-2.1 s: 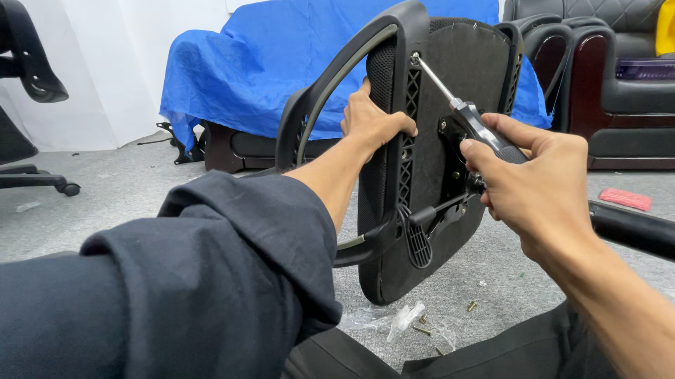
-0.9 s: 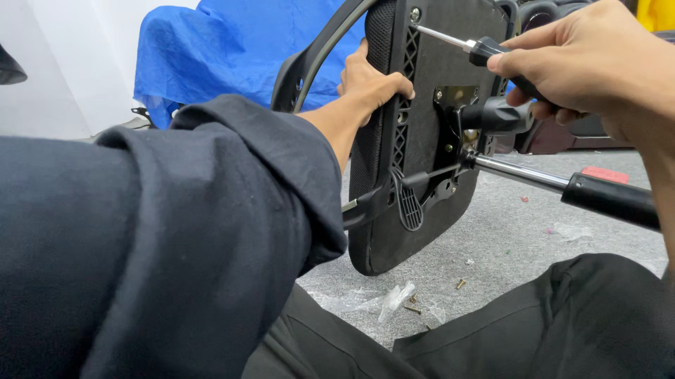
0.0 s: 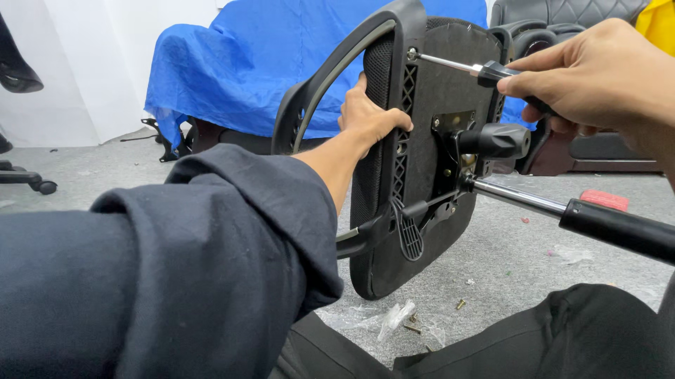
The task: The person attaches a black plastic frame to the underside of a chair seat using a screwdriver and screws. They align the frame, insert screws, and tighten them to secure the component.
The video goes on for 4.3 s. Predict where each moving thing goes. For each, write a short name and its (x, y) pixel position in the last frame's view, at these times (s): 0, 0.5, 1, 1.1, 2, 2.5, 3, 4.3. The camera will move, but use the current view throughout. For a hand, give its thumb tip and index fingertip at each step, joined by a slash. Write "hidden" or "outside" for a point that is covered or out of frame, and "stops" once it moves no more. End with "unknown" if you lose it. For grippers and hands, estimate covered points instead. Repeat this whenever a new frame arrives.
black-handled screwdriver: (500, 77) (508, 63) (517, 72) (518, 66) (514, 67) (519, 63) (515, 66) (491, 67)
left hand: (406, 127)/(369, 73) (405, 126)/(374, 74) (408, 124)/(378, 71) (408, 124)/(377, 71) (405, 126)/(372, 73) (406, 127)/(384, 81) (405, 126)/(372, 74) (405, 124)/(379, 77)
right hand: (511, 84)/(510, 78) (512, 71)/(532, 81) (524, 74)/(524, 84) (537, 71)/(540, 66) (520, 80)/(529, 72) (521, 45)/(514, 75) (520, 73)/(523, 73) (491, 63)/(502, 76)

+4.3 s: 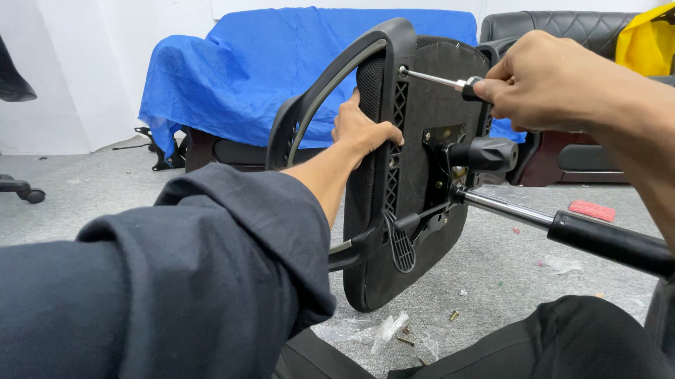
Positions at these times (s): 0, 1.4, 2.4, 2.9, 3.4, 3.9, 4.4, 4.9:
black-handled screwdriver: (480, 89) (499, 95) (495, 87) (494, 99) (497, 74) (500, 83) (482, 111) (478, 107)
right hand: (479, 86)/(491, 97) (498, 79)/(480, 104) (483, 83)/(492, 98) (492, 81)/(464, 111) (491, 98)/(508, 78) (492, 66)/(464, 95) (464, 117)/(476, 123) (460, 107)/(472, 126)

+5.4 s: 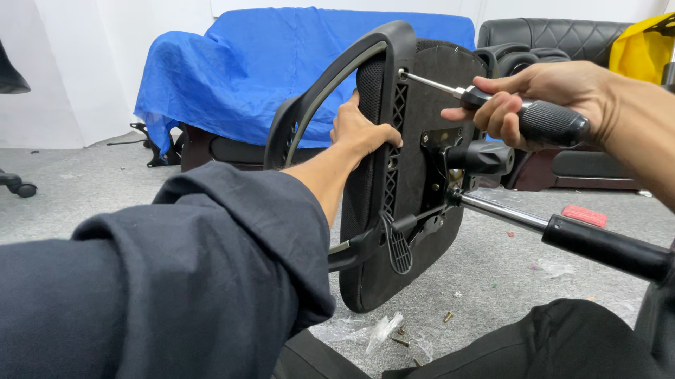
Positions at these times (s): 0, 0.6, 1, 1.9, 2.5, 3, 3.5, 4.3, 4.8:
black-handled screwdriver: (490, 103) (494, 85) (501, 84) (489, 77) (493, 91) (496, 72) (497, 86) (469, 116) (480, 101)
right hand: (487, 83)/(457, 111) (485, 104)/(500, 76) (480, 70)/(480, 102) (479, 86)/(501, 86) (483, 68)/(464, 107) (488, 93)/(510, 67) (484, 67)/(465, 100) (450, 123)/(467, 122) (462, 80)/(454, 111)

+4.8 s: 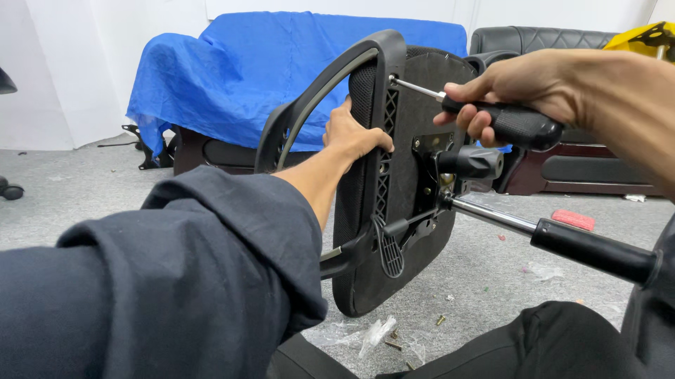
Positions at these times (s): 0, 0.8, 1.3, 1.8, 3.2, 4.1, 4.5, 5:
black-handled screwdriver: (470, 108) (475, 102) (485, 78) (480, 93) (437, 334) (418, 345) (462, 314) (482, 292)
black plastic armrest frame: (329, 153) (329, 154) (330, 152) (328, 151) (333, 161) (327, 165) (332, 176) (332, 176)
brass screw: (409, 366) (409, 366) (409, 366) (409, 366) (409, 366) (415, 312) (417, 291) (426, 271)
left hand: (389, 147)/(366, 103) (389, 148)/(364, 105) (390, 146)/(366, 103) (387, 146)/(365, 102) (395, 178)/(338, 129) (382, 201)/(342, 167) (380, 227)/(379, 224) (423, 259)/(426, 257)
right hand: (453, 88)/(445, 119) (461, 112)/(469, 99) (467, 79)/(481, 87) (460, 75)/(448, 108) (416, 316)/(419, 322) (401, 349)/(399, 350) (427, 298)/(424, 302) (443, 267)/(453, 269)

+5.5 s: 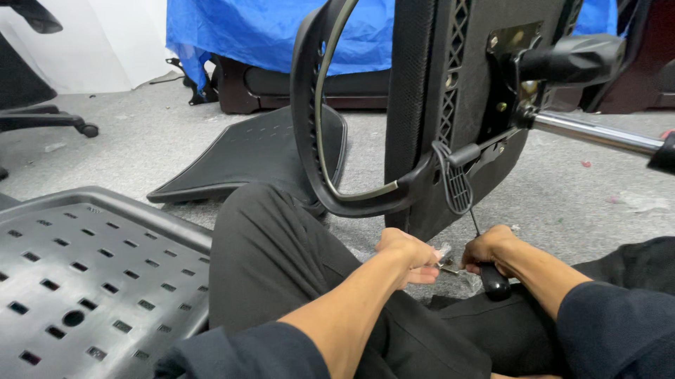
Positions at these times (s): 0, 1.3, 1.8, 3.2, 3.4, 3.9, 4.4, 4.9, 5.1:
black-handled screwdriver: (489, 268) (515, 258) (465, 280) (451, 278) stops
black plastic armrest frame: (367, 89) (367, 89) (367, 89) (376, 107) (377, 110) (386, 115) (383, 117) (371, 123) (377, 123)
brass screw: (438, 264) (438, 251) (432, 243) (454, 252) (457, 252) (516, 125) (483, 126) (473, 134) (477, 130)
brass screw: (450, 271) (491, 243) hidden hidden hidden hidden hidden hidden hidden
left hand: (440, 256)/(434, 256) (437, 258)/(438, 253) (432, 256)/(432, 246) (433, 181)/(399, 125) (432, 183)/(411, 136) (430, 176)/(409, 119) (451, 131)/(416, 93) (435, 135)/(418, 110) (439, 143)/(419, 98)
right hand: (462, 261)/(467, 262) (489, 235)/(487, 241) (465, 261)/(471, 270) (467, 244)/(459, 248) (469, 244)/(462, 248) (514, 132)/(518, 131) (475, 129)/(479, 131) (478, 135)/(480, 137) (484, 132)/(486, 134)

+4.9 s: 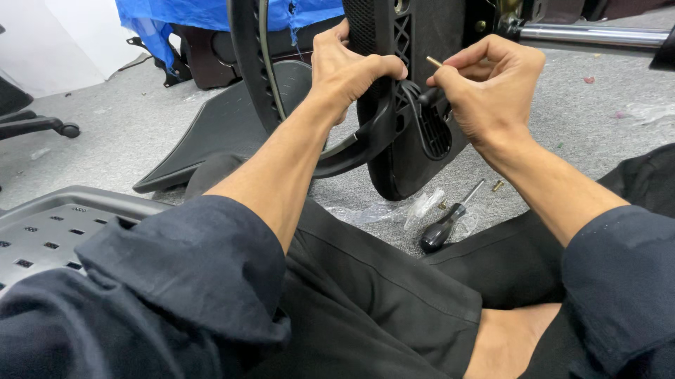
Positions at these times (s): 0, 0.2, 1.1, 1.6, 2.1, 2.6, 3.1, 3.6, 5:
black plastic armrest frame: (314, 68) (324, 68) (334, 52) (337, 82) (345, 110) (339, 90) (335, 65) (342, 89) (354, 112)
brass screw: (435, 62) (440, 57) (417, 131) (415, 120) (417, 125) (414, 121) (415, 123) (415, 122) hidden
brass screw: hidden hidden (439, 172) (437, 159) (434, 164) (433, 157) hidden hidden hidden
left hand: (400, 72)/(380, 46) (403, 81)/(379, 30) (388, 131)/(358, 51) (399, 133)/(339, 53) (402, 134)/(386, 124) (402, 130)/(384, 121) (405, 128)/(386, 120) (407, 128)/(391, 116) (401, 132)/(342, 100)
right hand: (446, 63)/(449, 65) (453, 59)/(455, 61) (431, 140)/(421, 135) (428, 122)/(424, 126) (425, 129)/(421, 132) (424, 129)/(419, 127) (423, 131)/(420, 128) (419, 121)/(419, 121) (405, 116)/(410, 122)

